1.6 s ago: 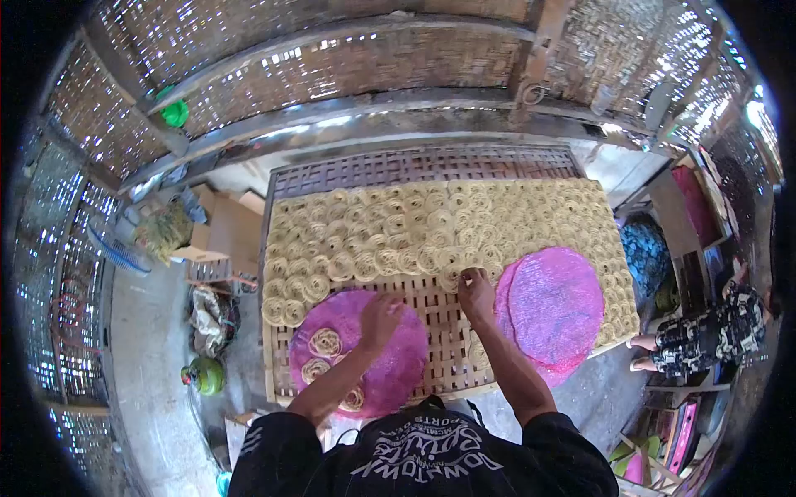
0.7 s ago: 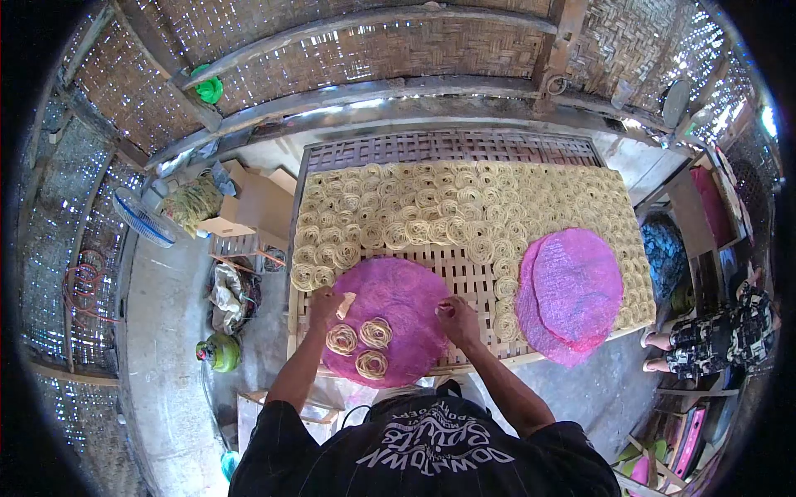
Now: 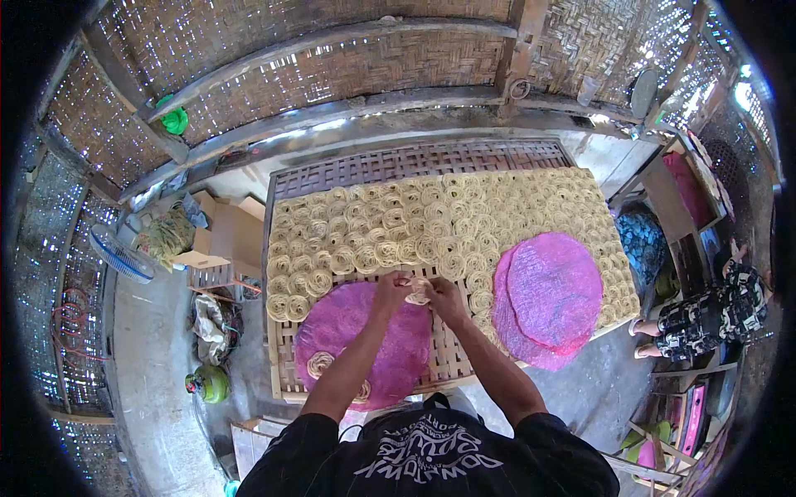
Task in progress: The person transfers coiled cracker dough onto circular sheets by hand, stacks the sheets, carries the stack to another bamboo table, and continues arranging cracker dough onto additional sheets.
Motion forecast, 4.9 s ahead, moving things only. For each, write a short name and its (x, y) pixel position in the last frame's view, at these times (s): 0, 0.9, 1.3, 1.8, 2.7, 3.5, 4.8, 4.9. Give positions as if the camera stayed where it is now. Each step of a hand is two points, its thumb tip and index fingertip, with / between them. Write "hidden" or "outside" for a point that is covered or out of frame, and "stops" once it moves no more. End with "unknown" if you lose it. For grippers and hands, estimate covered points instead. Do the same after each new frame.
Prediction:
coiled cracker dough: (418, 291) (429, 271) (429, 271) (429, 271) hidden hidden hidden hidden
coiled cracker dough: (355, 358) (355, 358) (360, 357) (407, 359) (456, 279) (456, 286) hidden hidden
coiled cracker dough: (320, 365) (320, 365) (320, 365) (320, 365) (320, 365) (326, 363) (429, 298) (433, 293)
left hand: (413, 282)/(412, 280) (352, 371)/(350, 356) (352, 350)/(345, 347) (408, 368)/(407, 353) (453, 281)/(448, 273) (339, 366)/(329, 359) (420, 287)/(417, 282) (425, 281)/(422, 276)
right hand: (425, 288)/(425, 286) (392, 346)/(394, 337) (380, 363)/(383, 356) (411, 345)/(409, 348) (464, 284)/(471, 276) (386, 367)/(385, 356) (438, 297)/(441, 292) (442, 291)/(448, 286)

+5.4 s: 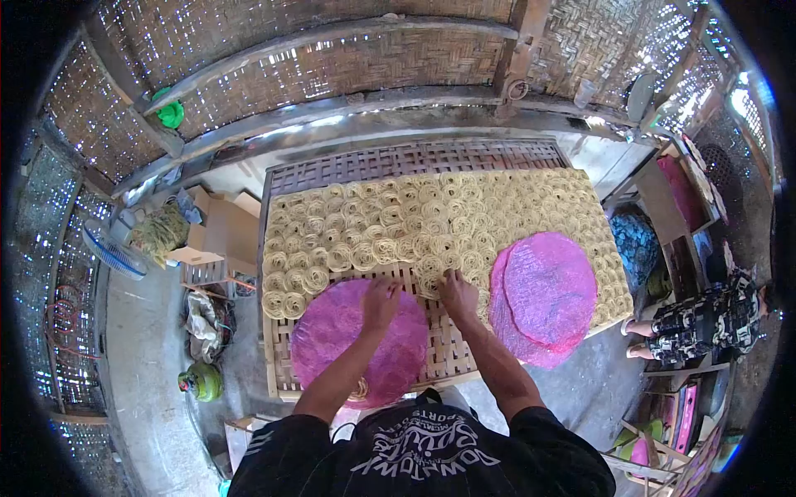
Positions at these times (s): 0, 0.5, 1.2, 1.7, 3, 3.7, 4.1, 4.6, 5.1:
round pink sheet: (358, 342) (358, 342) (358, 342) (358, 342) (313, 363) (448, 262) (588, 275) (575, 296) (575, 300)
coiled cracker dough: (358, 389) (352, 391) (441, 341) (455, 310) stops
coiled cracker dough: hidden hidden hidden hidden (399, 324) (399, 324) (399, 324) (405, 320) (469, 332)
left hand: (399, 289)/(397, 284) (354, 386)/(343, 375) (418, 367)/(418, 358) (396, 353)/(391, 341) (297, 367)/(299, 362) (306, 361)/(299, 351) (389, 334)/(378, 323) (403, 318)/(395, 311) (444, 354)/(446, 337)
right hand: (440, 284)/(447, 277) (389, 364)/(398, 355) (444, 335)/(443, 327) (460, 301)/(465, 293) (339, 404)/(339, 364) (490, 274)/(482, 258) (592, 306)/(589, 303) (560, 315)/(548, 326) (472, 326)/(468, 325)

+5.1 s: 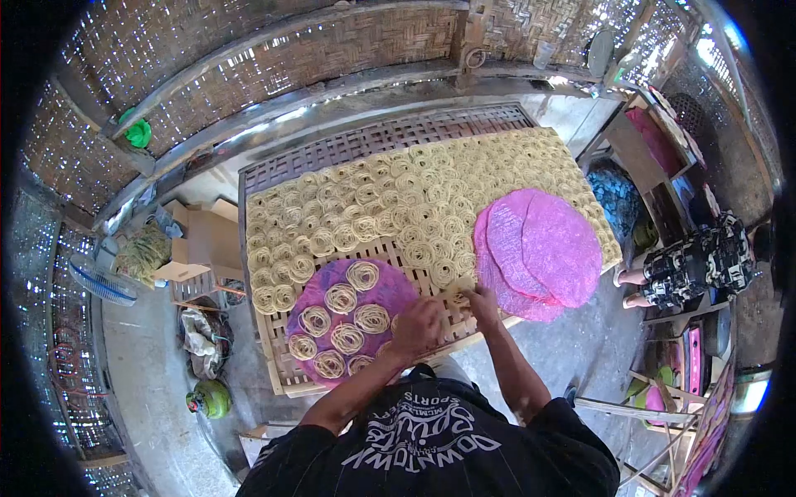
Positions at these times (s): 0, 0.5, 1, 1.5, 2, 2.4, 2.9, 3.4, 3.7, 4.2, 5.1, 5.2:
coiled cracker dough: (399, 324) (410, 326) (428, 340) (477, 324) (492, 315) stops
coiled cracker dough: (372, 318) (372, 318) (372, 318) (372, 318) (376, 320) (413, 332) (457, 319) (460, 313) stops
coiled cracker dough: (388, 352) (388, 352) (388, 352) (388, 352) (388, 352) (388, 352) (388, 352) (397, 361) (443, 356) (466, 329) stops
left hand: (439, 319)/(439, 302) (409, 323)/(407, 312) (434, 343)/(428, 337) (369, 328)/(370, 310) (367, 322)/(366, 309) (418, 334)/(415, 321) (403, 357)/(395, 341) (404, 360)/(396, 351) (445, 356)/(438, 352) (372, 378)/(371, 363) (373, 381)/(365, 368) (376, 375)/(369, 362)
right hand: (463, 289)/(458, 288) (453, 291)/(460, 284) (430, 330)/(423, 342) (484, 321)/(486, 313) (499, 313)/(502, 305) (469, 331)/(470, 326) (461, 322)/(464, 315) (466, 316)/(474, 303) (439, 344)/(435, 354) (468, 328)/(473, 318) (391, 356)/(393, 359) (387, 348)/(389, 358)

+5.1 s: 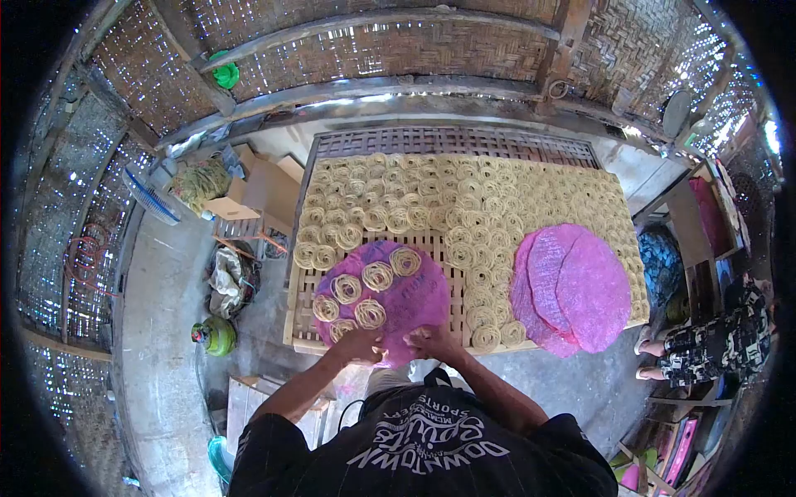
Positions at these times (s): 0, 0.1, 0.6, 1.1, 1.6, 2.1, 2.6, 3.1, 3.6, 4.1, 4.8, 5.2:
round pink sheet with dark print: (383, 302) (383, 302) (383, 302) (383, 302) (383, 302) (388, 303) (374, 278) (351, 263) stops
coiled cracker dough: (377, 349) (378, 343) (441, 261) (434, 236) (433, 236) (433, 236) hidden hidden hidden hidden hidden hidden
coiled cracker dough: (404, 261) (404, 261) (404, 261) (404, 261) (416, 264) (426, 278) (456, 277) (440, 261) (436, 259) (421, 263) (428, 259) (436, 253)
coiled cracker dough: (377, 276) (377, 276) (377, 276) (377, 276) (377, 276) (377, 276) (364, 289) (354, 272) (354, 272) (356, 273) (361, 273) (369, 272)
coiled cracker dough: (369, 313) (369, 313) (369, 313) (369, 313) (369, 313) (369, 313) (352, 317) (357, 304) stops
coiled cracker dough: (346, 288) (346, 288) (346, 288) (346, 288) (346, 288) (346, 288) (351, 256) (323, 251) stops
coiled cracker dough: (325, 308) (325, 308) (325, 308) (325, 308) (325, 308) (325, 308) (331, 281) (313, 278) stops
coiled cracker dough: (343, 331) (343, 331) (343, 331) (343, 331) (343, 331) (343, 331) (323, 307) (320, 304) stops
left hand: (380, 358)/(378, 344) (385, 352)/(383, 338) (422, 289)/(419, 269) (395, 263)/(393, 249) (419, 264)/(411, 255) (387, 260)/(384, 246) (331, 241)/(327, 240) (347, 270)/(340, 250) (349, 271)/(349, 260) (357, 274)/(354, 268) (367, 275)/(360, 272) (374, 270)/(366, 266)
right hand: (406, 338)/(407, 342) (405, 330)/(403, 341) (441, 260)/(446, 254) (438, 232)/(444, 221) (415, 263)/(418, 264) (426, 269)/(428, 274) (458, 271)/(459, 268) (441, 255)/(441, 254) (431, 259)/(439, 247) (429, 267)/(433, 254) (431, 261)/(437, 248) (439, 251)/(440, 228)

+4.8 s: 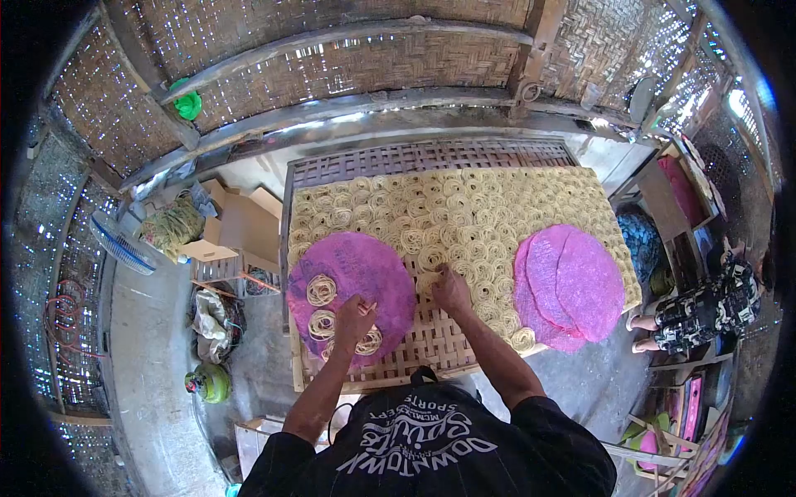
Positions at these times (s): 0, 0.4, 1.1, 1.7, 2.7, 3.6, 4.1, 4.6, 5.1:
coiled cracker dough: (367, 308) (376, 307) (425, 300) (459, 296) (462, 296) hidden hidden hidden hidden
coiled cracker dough: (368, 340) (368, 340) (368, 340) (368, 340) (420, 328) (448, 296) hidden hidden hidden
coiled cracker dough: (321, 291) (321, 291) (321, 291) (321, 291) (321, 291) (317, 282) (337, 265) (458, 317) (470, 313)
left hand: (374, 310)/(365, 308) (382, 304)/(373, 301) (436, 318)/(436, 303) (367, 340)/(371, 321) (425, 348)/(428, 335) (311, 277)/(306, 275) (329, 258)/(328, 252) (330, 316)/(326, 300) (321, 325)/(317, 313)
right hand: (435, 285)/(439, 271) (442, 274)/(440, 251) (435, 287)/(423, 297) (462, 294)/(467, 285) (421, 319)/(418, 327) (443, 298)/(450, 287) (404, 303)/(405, 297) (453, 316)/(459, 308) (465, 315)/(474, 304)

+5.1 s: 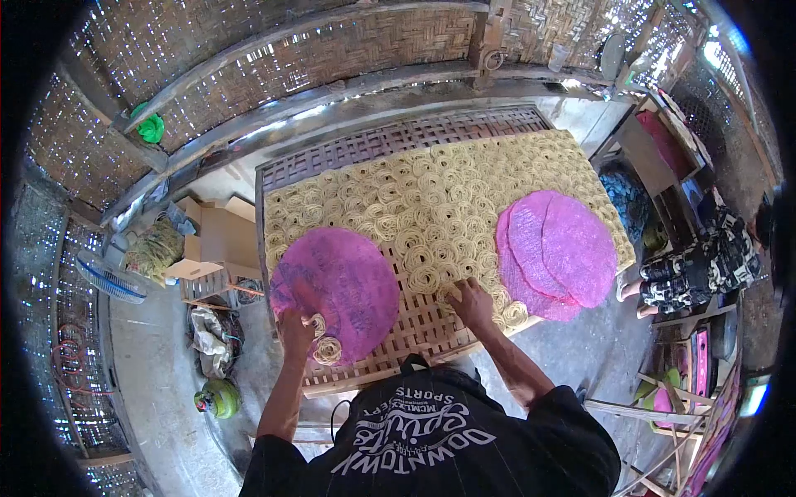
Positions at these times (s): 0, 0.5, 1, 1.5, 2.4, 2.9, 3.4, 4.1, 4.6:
round pink sheet with dark print: (335, 296) (335, 296) (335, 296) (335, 296) (335, 296) (335, 296) (343, 289) (498, 251) (574, 255)
coiled cracker dough: (315, 326) (301, 327) (418, 304) (423, 303) (427, 300) (427, 300) hidden hidden hidden
coiled cracker dough: (327, 350) (327, 350) (327, 350) (333, 350) (429, 323) (457, 315) hidden hidden hidden
left hand: (308, 326)/(302, 315) (302, 327)/(296, 321) (387, 343)/(383, 325) (335, 349)/(328, 338) (417, 353)/(418, 329) (386, 342)/(381, 326) (392, 324)/(387, 313) (412, 329)/(414, 318) (474, 312)/(475, 302)
right hand: (449, 297)/(458, 284) (449, 292)/(459, 279) (421, 299)/(420, 297) (426, 299)/(428, 291) (430, 317)/(430, 315) (456, 317)/(464, 308) (418, 314)/(420, 308) (549, 264)/(542, 256) (600, 289)/(603, 294)

